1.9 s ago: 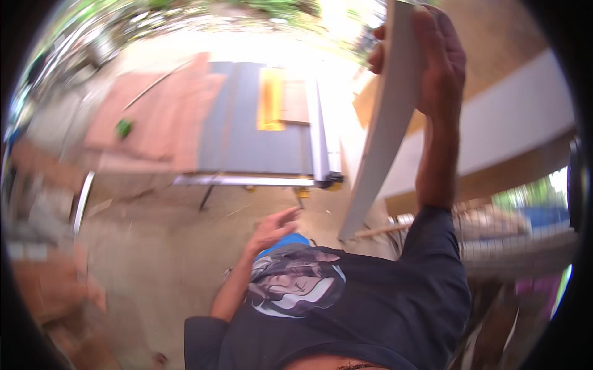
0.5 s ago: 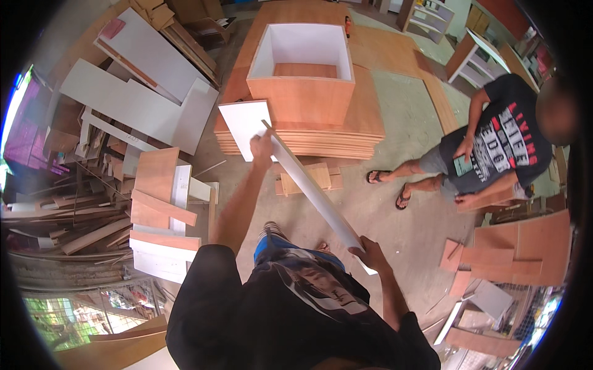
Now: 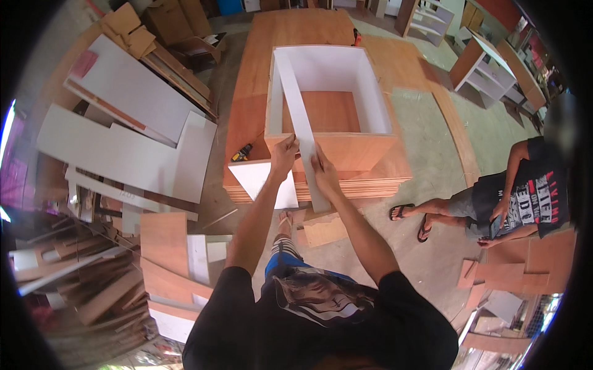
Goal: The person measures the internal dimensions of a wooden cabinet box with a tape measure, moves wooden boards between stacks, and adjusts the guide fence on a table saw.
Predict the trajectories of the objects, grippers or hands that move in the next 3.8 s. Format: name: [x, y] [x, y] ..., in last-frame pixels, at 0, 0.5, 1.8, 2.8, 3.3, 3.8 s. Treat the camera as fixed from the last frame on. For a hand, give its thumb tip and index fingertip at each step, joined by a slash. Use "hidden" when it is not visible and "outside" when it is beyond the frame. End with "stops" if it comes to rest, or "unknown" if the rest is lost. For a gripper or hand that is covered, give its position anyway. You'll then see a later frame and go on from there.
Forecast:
long narrow plywood strip with one white face: [300, 120] [285, 93] [290, 80] [283, 82] stops
left hand: [299, 144]/[298, 138] [282, 146]/[273, 130] [289, 144]/[286, 120] [287, 149]/[289, 133] stops
right hand: [315, 159]/[319, 143] [288, 110]/[295, 107] [284, 105]/[284, 109] stops

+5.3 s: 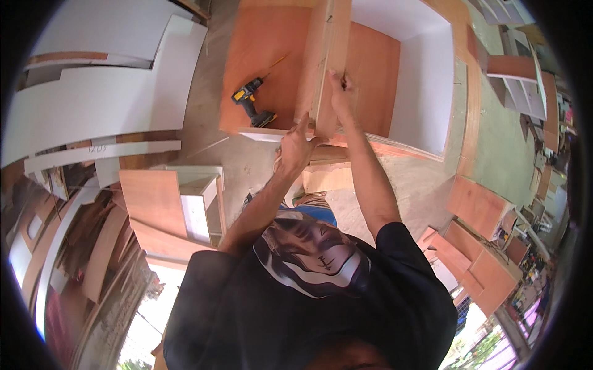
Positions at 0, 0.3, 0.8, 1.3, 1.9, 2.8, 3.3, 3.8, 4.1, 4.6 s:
long narrow plywood strip with one white face: [335, 55] [336, 35] [356, 31] [360, 40] [368, 70] stops
left hand: [324, 141]/[306, 113] [322, 139]/[305, 111] [317, 143]/[299, 113] [276, 160]/[274, 146] [312, 204]/[309, 187] [360, 215]/[355, 205] [385, 235]/[383, 222] [374, 283]/[374, 279] [367, 300]/[367, 299] [340, 323]/[340, 319]
right hand: [331, 72]/[331, 73] [321, 73]/[336, 67] [334, 70]/[351, 73] [338, 73]/[341, 71] [341, 221]/[349, 215] [330, 242]/[329, 234] [353, 279]/[344, 275] [325, 301]/[319, 296] [309, 321]/[308, 316] [275, 356]/[274, 353]

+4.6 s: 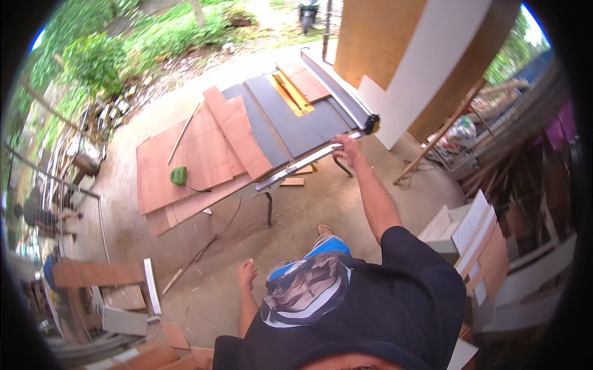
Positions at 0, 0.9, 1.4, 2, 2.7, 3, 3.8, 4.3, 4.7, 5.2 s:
short plywood board with one white face: [304, 81] [304, 68] [361, 80] [458, 207] [463, 278] [475, 285] [512, 255] hidden hidden hidden
long plywood plank with one white face: [236, 132] [236, 132] [248, 134] [337, 116] [466, 215] [476, 230] [477, 239] stops
left hand: [254, 256]/[256, 258] [268, 240]/[261, 245] [282, 167]/[254, 156] [325, 160]/[328, 140] [439, 236]/[447, 227] [453, 245]/[461, 237] [426, 253]/[421, 244] [367, 292]/[357, 295] [333, 283]/[323, 283] [267, 259]/[262, 258]
right hand: [342, 135]/[340, 136] [318, 79]/[317, 81] [385, 139]/[380, 137] [430, 252]/[429, 240] [424, 306]/[424, 301] [444, 310]/[442, 308] [483, 283]/[489, 273] [442, 256]/[440, 249] [386, 229]/[382, 223] [256, 177]/[251, 174]

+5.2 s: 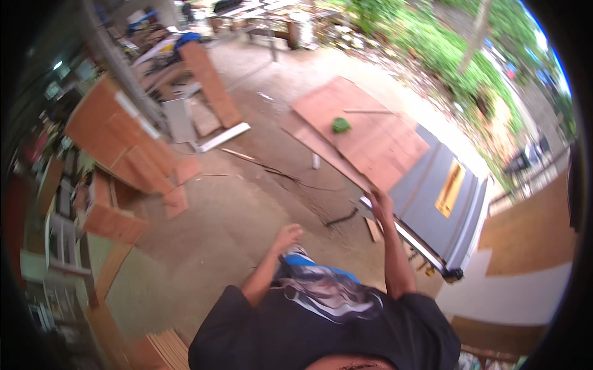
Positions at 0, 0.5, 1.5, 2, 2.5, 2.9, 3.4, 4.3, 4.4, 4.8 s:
large plywood panel with one white face: [352, 128] [352, 128] [346, 128] [327, 135] [316, 134] [311, 140] [193, 253] outside outside outside
green tape measure: [341, 125] [341, 125] [341, 125] [379, 167] [413, 199] hidden hidden hidden hidden hidden
thin wooden stick: [369, 112] [369, 112] [300, 84] [258, 103] [258, 103] hidden hidden hidden hidden hidden
left hand: [300, 232]/[298, 227] [284, 167]/[282, 164] [286, 117]/[285, 120] [263, 137]/[261, 145] [263, 146]/[264, 149] [275, 158]/[272, 154] [189, 297]/[189, 290] outside outside outside
right hand: [371, 193]/[371, 188] [364, 121]/[368, 115] [317, 103]/[329, 96] [369, 167]/[382, 162] [401, 190]/[416, 185] [339, 171]/[343, 164] [244, 223]/[257, 223] [138, 365]/[143, 360] [138, 366]/[143, 362] [141, 369]/[146, 364]

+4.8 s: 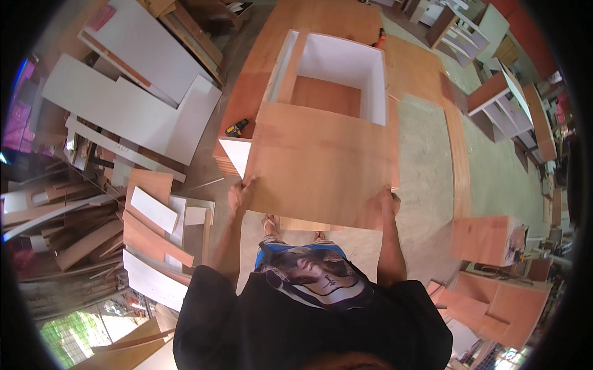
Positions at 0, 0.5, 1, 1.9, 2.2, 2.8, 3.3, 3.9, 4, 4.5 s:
large plywood panel with one white face: [320, 165] [319, 170] [315, 166] [310, 170] [297, 215] [286, 241] [353, 215] [342, 197] [335, 193] [333, 181]
left hand: [256, 178]/[247, 189] [254, 179]/[245, 189] [250, 179]/[243, 186] [230, 189]/[242, 193] [209, 214]/[219, 194] [219, 207]/[237, 195] [229, 254]/[233, 250] [243, 314]/[245, 314] [236, 320]/[239, 321] [275, 355]/[274, 356]
right hand: [386, 185]/[384, 198] [385, 190]/[384, 203] [383, 185]/[380, 193] [392, 191]/[391, 193] [381, 217]/[384, 213] [335, 248]/[330, 235] [357, 218]/[364, 214] [347, 201]/[346, 197] [341, 197]/[340, 194] [337, 170]/[335, 168]

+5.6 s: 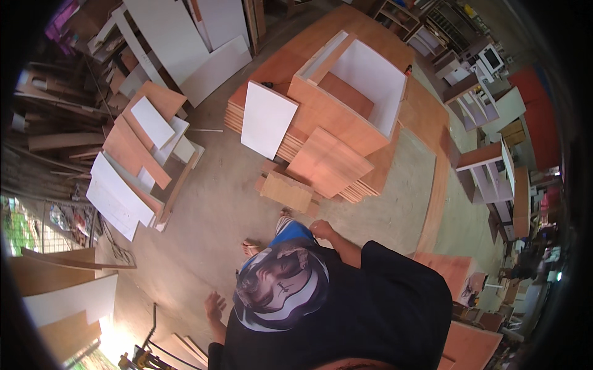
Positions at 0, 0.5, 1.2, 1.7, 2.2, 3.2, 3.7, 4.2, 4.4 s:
green tape measure: hidden hidden outside outside outside [167, 353] [235, 318] [268, 299] [273, 295]
short plywood board with screw holes: hidden hidden outside outside outside outside outside [118, 284] [114, 233]
left hand: [214, 291]/[213, 290] [223, 294]/[223, 292] [281, 294]/[285, 293] [246, 337]/[246, 337] outside outside outside [134, 299]/[135, 282] [137, 242]/[132, 238]
right hand: [309, 231]/[310, 231] [284, 207]/[286, 207] [225, 196]/[226, 196] [194, 301]/[191, 297] outside [164, 355]/[163, 349] [227, 315]/[233, 306] [265, 294]/[273, 290] [268, 285]/[275, 283]

